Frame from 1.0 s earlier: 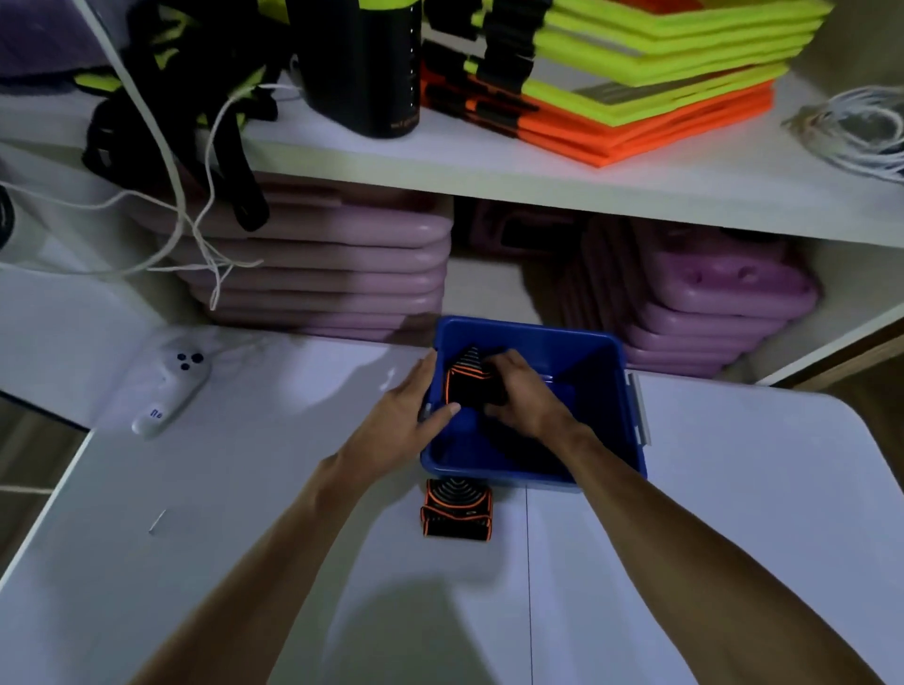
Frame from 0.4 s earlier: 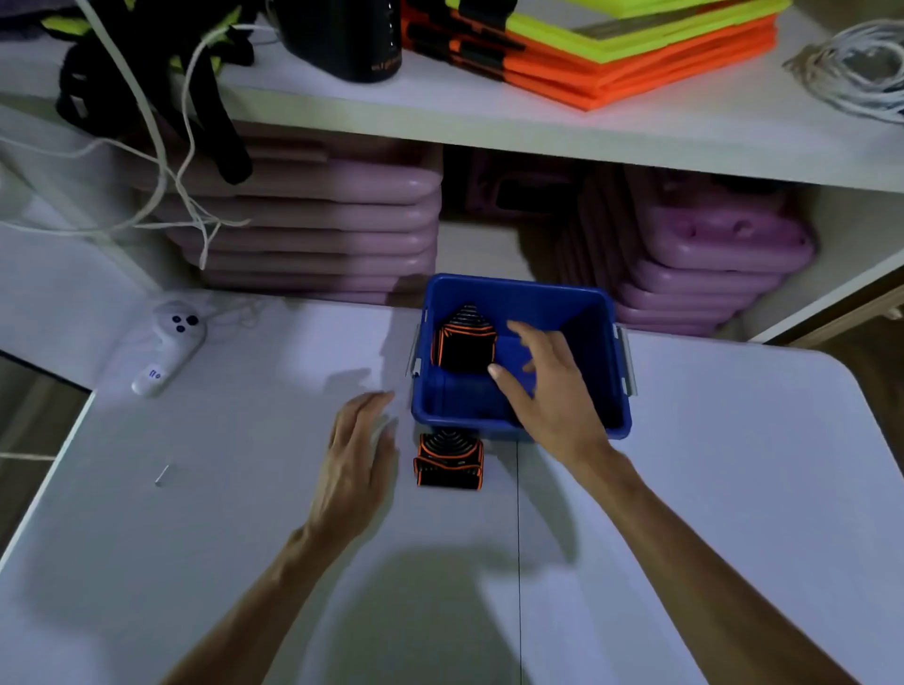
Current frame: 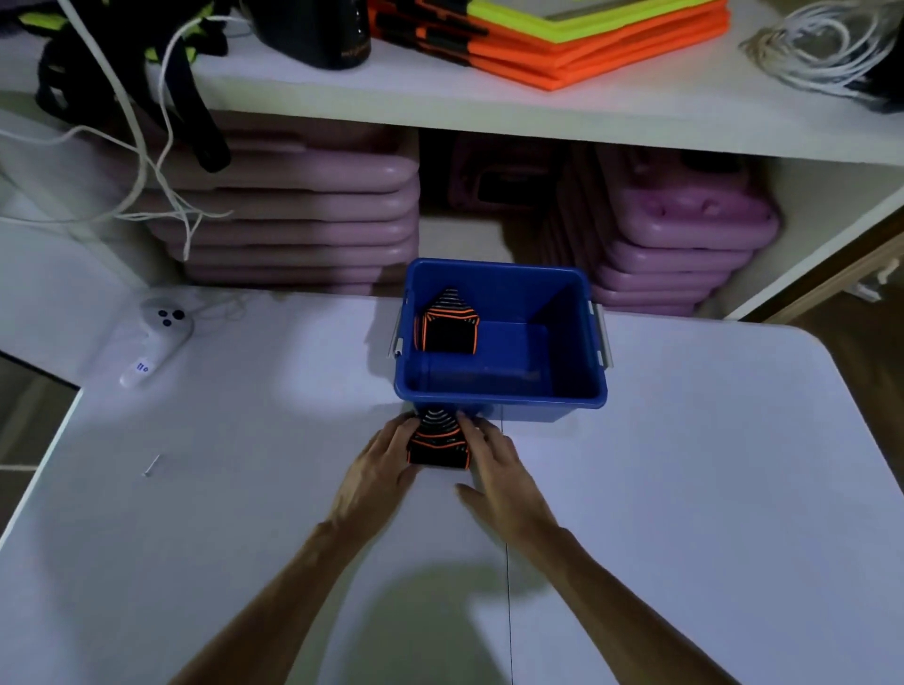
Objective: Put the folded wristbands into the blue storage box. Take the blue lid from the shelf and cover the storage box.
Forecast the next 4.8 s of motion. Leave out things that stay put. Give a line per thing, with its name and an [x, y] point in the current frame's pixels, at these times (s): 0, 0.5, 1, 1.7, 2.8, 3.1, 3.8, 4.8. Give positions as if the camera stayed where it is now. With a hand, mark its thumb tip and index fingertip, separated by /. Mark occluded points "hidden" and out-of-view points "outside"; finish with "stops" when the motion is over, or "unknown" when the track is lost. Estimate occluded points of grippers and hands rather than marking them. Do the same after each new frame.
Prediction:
folded black wristband with orange trim: [438, 439] [484, 425] [509, 330] [507, 318] hidden hidden hidden hidden
left hand: [419, 468]/[415, 423] [439, 447]/[434, 397] [441, 330]/[417, 291] [471, 307]/[446, 258] unknown
right hand: [455, 482]/[464, 412] [496, 461]/[505, 400] [525, 356]/[528, 327] [524, 301]/[550, 256] unknown

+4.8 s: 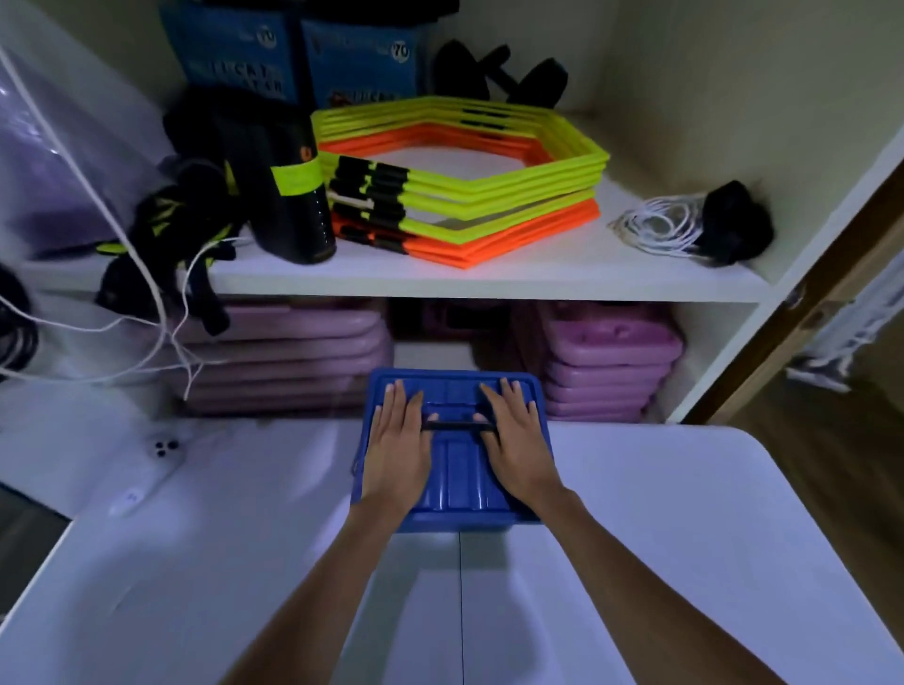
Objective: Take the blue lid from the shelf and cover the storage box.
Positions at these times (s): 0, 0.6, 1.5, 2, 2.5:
left hand: [429, 418]/[416, 391] [438, 418]/[410, 381] [401, 417]/[370, 391] [422, 430]/[400, 393] [423, 431]/[407, 394]
right hand: [482, 419]/[485, 381] [459, 419]/[485, 368] [458, 426]/[474, 391] [490, 430]/[546, 396] [496, 429]/[530, 404]

